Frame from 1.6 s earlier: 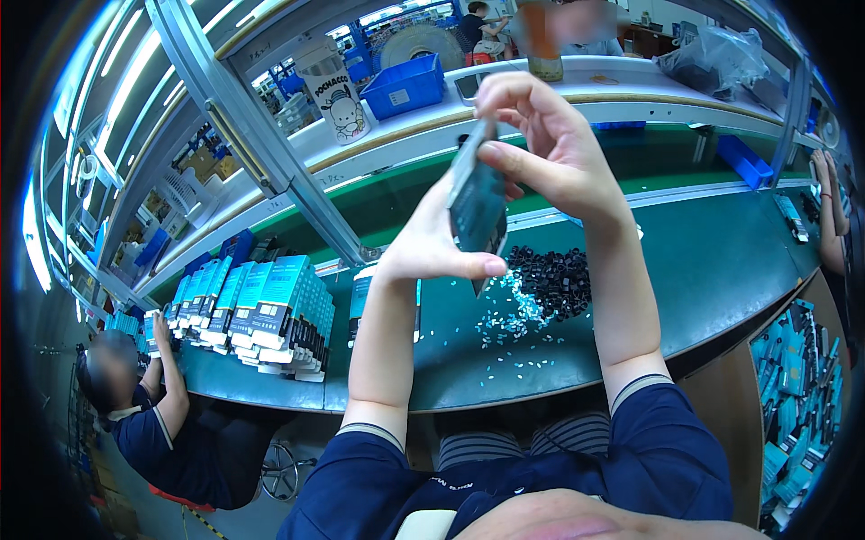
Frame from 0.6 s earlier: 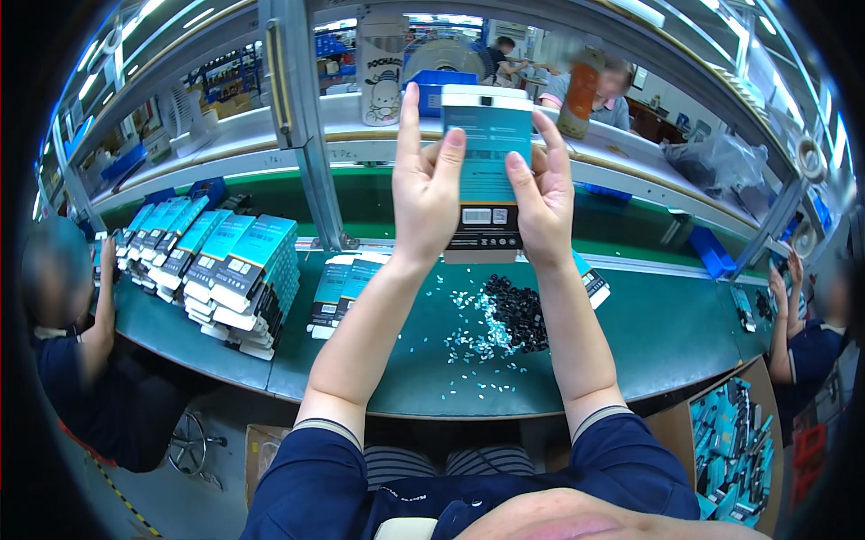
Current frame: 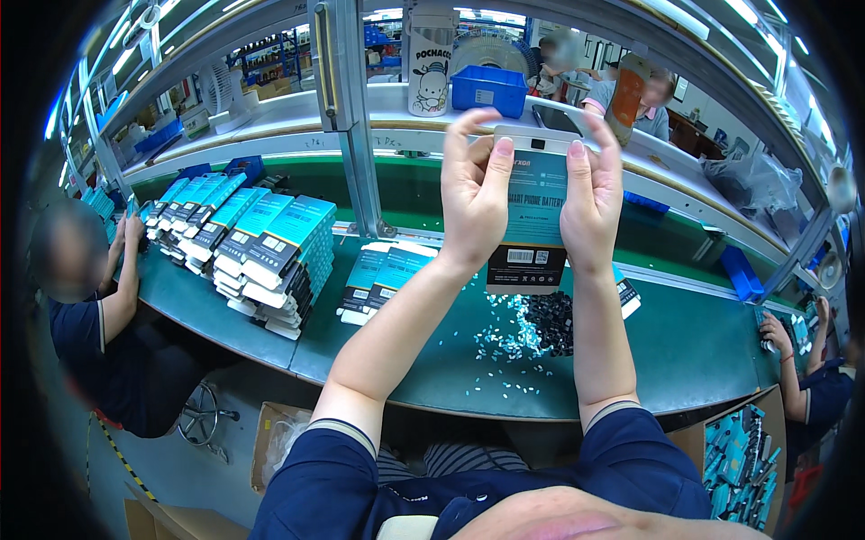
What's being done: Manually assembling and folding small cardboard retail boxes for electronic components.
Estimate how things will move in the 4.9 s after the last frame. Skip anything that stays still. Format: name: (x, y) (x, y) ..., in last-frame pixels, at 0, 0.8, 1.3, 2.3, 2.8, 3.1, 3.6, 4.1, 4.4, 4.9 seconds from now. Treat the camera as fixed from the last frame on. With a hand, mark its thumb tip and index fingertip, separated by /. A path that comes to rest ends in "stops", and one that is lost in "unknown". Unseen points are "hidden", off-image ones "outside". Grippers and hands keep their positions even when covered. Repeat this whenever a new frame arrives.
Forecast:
teal and black retail box: (530, 213) (570, 238) (624, 284) (622, 258) (615, 301) stops
teal and black retail box: (395, 277) (395, 277) (395, 277) (400, 284) (418, 274) (478, 270) (517, 297) (527, 307) (535, 315) (547, 330)
small black plastic hang hook: (537, 143) (557, 158) (557, 162) hidden hidden hidden hidden hidden hidden hidden
left hand: (505, 136)/(512, 140) (537, 156)/(517, 159) (515, 158)/(512, 157) (421, 272)/(395, 246) (431, 254)/(414, 222) (483, 232)/(489, 204) (512, 251)/(517, 248) (517, 257)/(526, 253) (533, 273)/(538, 261) (547, 291)/(548, 277)
right hand: (576, 143)/(562, 143) (582, 165)/(596, 177) (570, 170)/(590, 183) (633, 246)/(640, 256) (538, 274)/(545, 267) (551, 269)/(555, 266) (561, 247)/(559, 242) (543, 265)/(543, 255) (549, 272)/(550, 260) (552, 277)/(564, 261)

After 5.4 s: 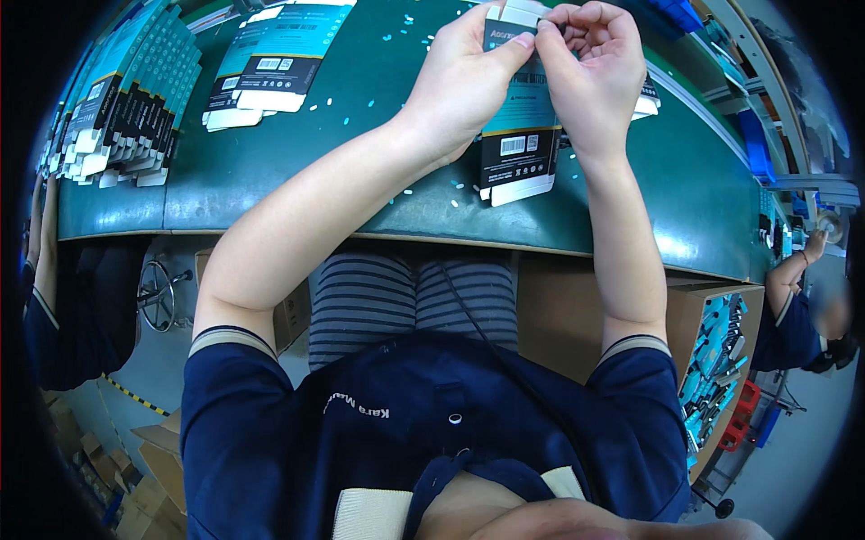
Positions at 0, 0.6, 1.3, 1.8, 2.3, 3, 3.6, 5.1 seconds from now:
teal and black retail box: (522, 105) (530, 99) (556, 119) (512, 64) (491, 19) (523, 92) (533, 100) (637, 62)
small black plastic hang hook: (541, 23) (545, 31) (550, 40) hidden hidden (530, 15) (528, 16) hidden
left hand: (540, 32)/(550, 18) (524, 16)/(536, 6) (535, 31)/(509, 38) (551, 6)/(557, 26) outside (509, 11)/(498, 12) (503, 9)/(488, 8) (338, 44)/(295, 4)
right hand: (545, 19)/(573, 14) (567, 12)/outside (579, 38)/(551, 16) (607, 8)/outside (524, 20)/(498, 42) (569, 15)/(554, 26) (566, 21)/(561, 21) (554, 31)/(560, 16)

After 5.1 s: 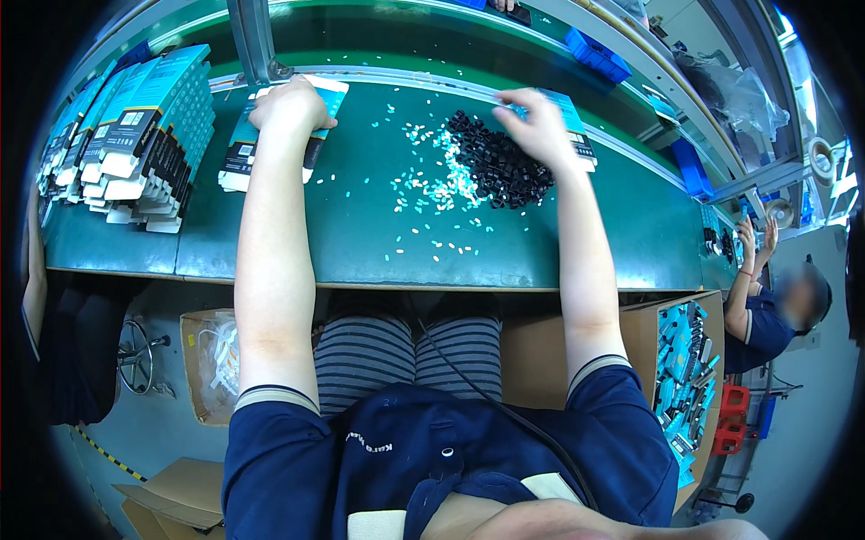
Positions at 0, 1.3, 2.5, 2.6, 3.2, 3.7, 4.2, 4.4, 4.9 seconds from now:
teal and black retail box: (311, 132) (487, 164) (486, 182) (487, 184) (517, 157) (521, 124) (446, 87) (447, 101) (493, 150)
small black plastic hang hook: hidden (506, 104) hidden hidden hidden (496, 66) (491, 74) (489, 77) (485, 84)
left hand: (331, 126)/(294, 84) (500, 132)/(499, 118) (480, 111)/(488, 113) (482, 118)/(486, 118) (473, 108)/(473, 123) (478, 107)/(494, 122) (413, 49)/(464, 66) (411, 62)/(441, 80) (469, 92)/(463, 85)
right hand: (502, 112)/(506, 97) (510, 105)/(512, 91) (503, 115)/(494, 98) (497, 119)/(489, 102) (536, 106)/(530, 88) (509, 94)/(502, 82) (478, 116)/(461, 146) (466, 117)/(457, 130) (511, 102)/(511, 92)

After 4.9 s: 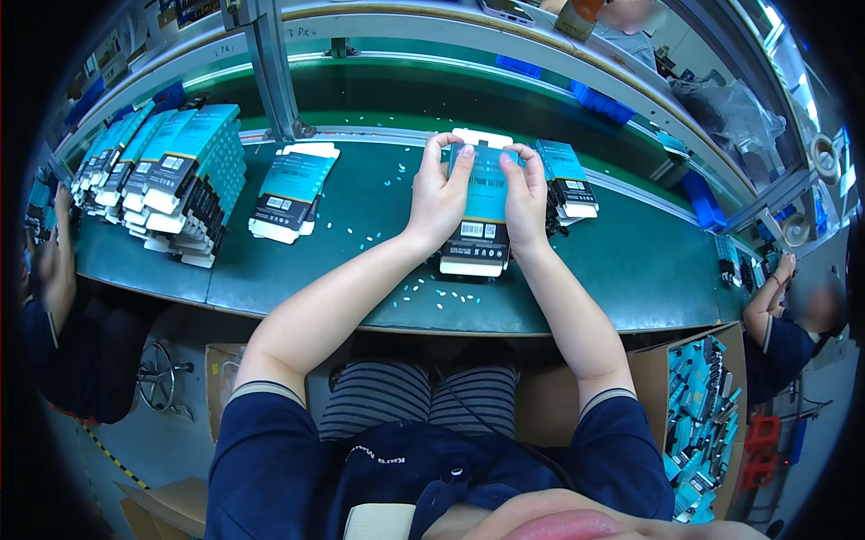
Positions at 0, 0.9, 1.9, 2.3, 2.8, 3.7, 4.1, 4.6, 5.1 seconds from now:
teal and black retail box: (481, 205) (466, 225) (568, 172) (585, 180) stops
teal and black retail box: (291, 193) (291, 193) (318, 189) (354, 167) (431, 198) (472, 225) (468, 230) (473, 224) (494, 245)
small black plastic hang hook: (482, 142) (475, 163) hidden hidden hidden hidden hidden hidden hidden
small black plastic hang hook: hidden hidden hidden (495, 190) (517, 156) (497, 163) (493, 165) hidden hidden
left hand: (467, 151)/(463, 145) (460, 158)/(442, 165) (345, 186)/(313, 149) (387, 155)/(351, 105) (445, 147)/(438, 147) (491, 184)/(501, 164) (486, 184)/(499, 156) (487, 184)/(493, 165) (479, 184)/(480, 184)
right hand: (507, 157)/(508, 147) (493, 159)/(502, 168) (562, 159)/(590, 154) (498, 192)/(502, 185) (520, 156)/(517, 145) (499, 161)/(512, 136) (494, 163)/(506, 151) (500, 164)/(495, 147) (485, 184)/(481, 171)

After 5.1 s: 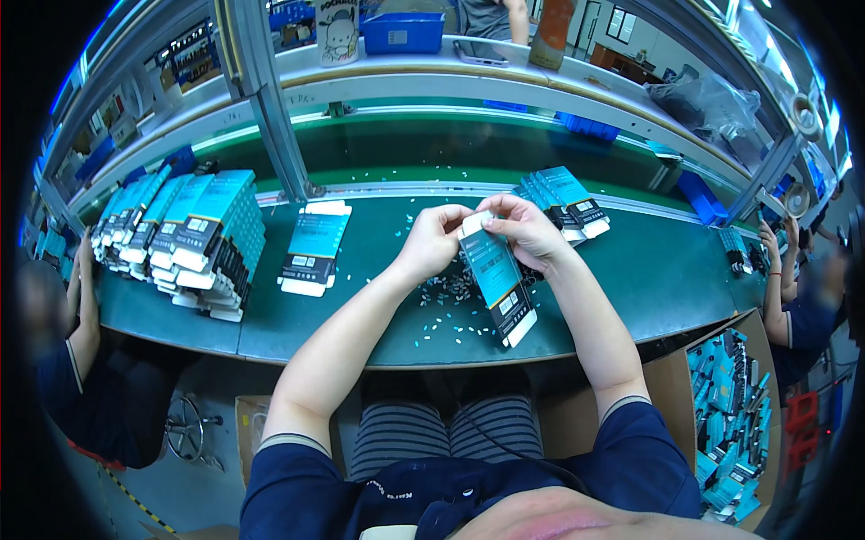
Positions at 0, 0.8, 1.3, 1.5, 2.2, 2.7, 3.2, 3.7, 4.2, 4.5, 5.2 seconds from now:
teal and black retail box: (496, 277) (470, 231) (409, 191) (417, 196) (450, 230) (446, 249) (453, 254) (585, 173) (580, 201) stops
teal and black retail box: (314, 248) (314, 248) (314, 248) (314, 248) (314, 248) (314, 248) (314, 248) (334, 240) (344, 237) (362, 237) (466, 245)
small black plastic hang hook: hidden hidden hidden hidden hidden hidden hidden hidden hidden (470, 217) (482, 194)
left hand: (479, 224)/(480, 223) (462, 203)/(488, 227) (396, 166)/(435, 172) (388, 165)/(422, 173) (428, 185)/(428, 180) (419, 188)/(422, 192) (433, 190)/(419, 196) (358, 222)/(320, 202) (357, 249)/(327, 209) (373, 237)/(346, 190) (461, 215)/(460, 199)
right hand: (484, 223)/(479, 211) (492, 171)/(486, 162) (442, 197)/(444, 235) (444, 196)/(439, 226) (465, 188)/(470, 170) (458, 185)/(458, 181) (451, 190)/(468, 191) (592, 163)/(594, 172) (471, 212)/(470, 205) (472, 217)/(472, 214) (488, 195)/(485, 186)

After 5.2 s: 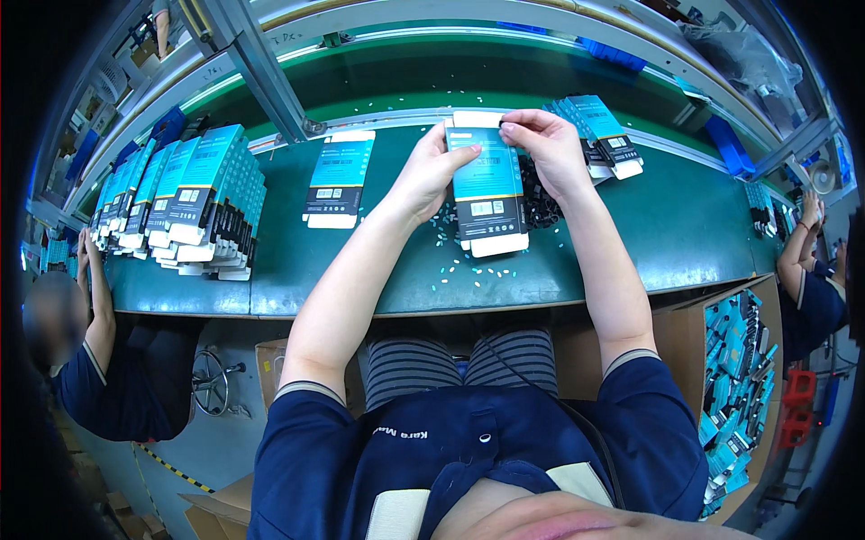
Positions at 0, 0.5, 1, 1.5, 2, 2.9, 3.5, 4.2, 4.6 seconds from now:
teal and black retail box: (487, 182) (495, 187) (493, 190) (500, 194) (502, 193) (532, 186) (497, 159) (452, 141) (479, 160)
small black plastic hang hook: (503, 124) (498, 125) (498, 129) hidden hidden hidden (485, 97) hidden hidden
left hand: (480, 148)/(478, 129) (492, 156)/(496, 135) (492, 161)/(496, 137) (495, 166)/(500, 136) (478, 135)/(489, 126) (471, 145)/(472, 147) (476, 153)/(496, 143) (409, 105)/(440, 112) (446, 119)/(437, 101)
right hand: (510, 126)/(506, 115) (501, 125)/(510, 111) (502, 134)/(512, 125) (502, 136)/(512, 130) (503, 128)/(494, 113) (520, 119)/(513, 107) (510, 113)/(506, 97) (474, 142)/(462, 159) (483, 131)/(491, 100)

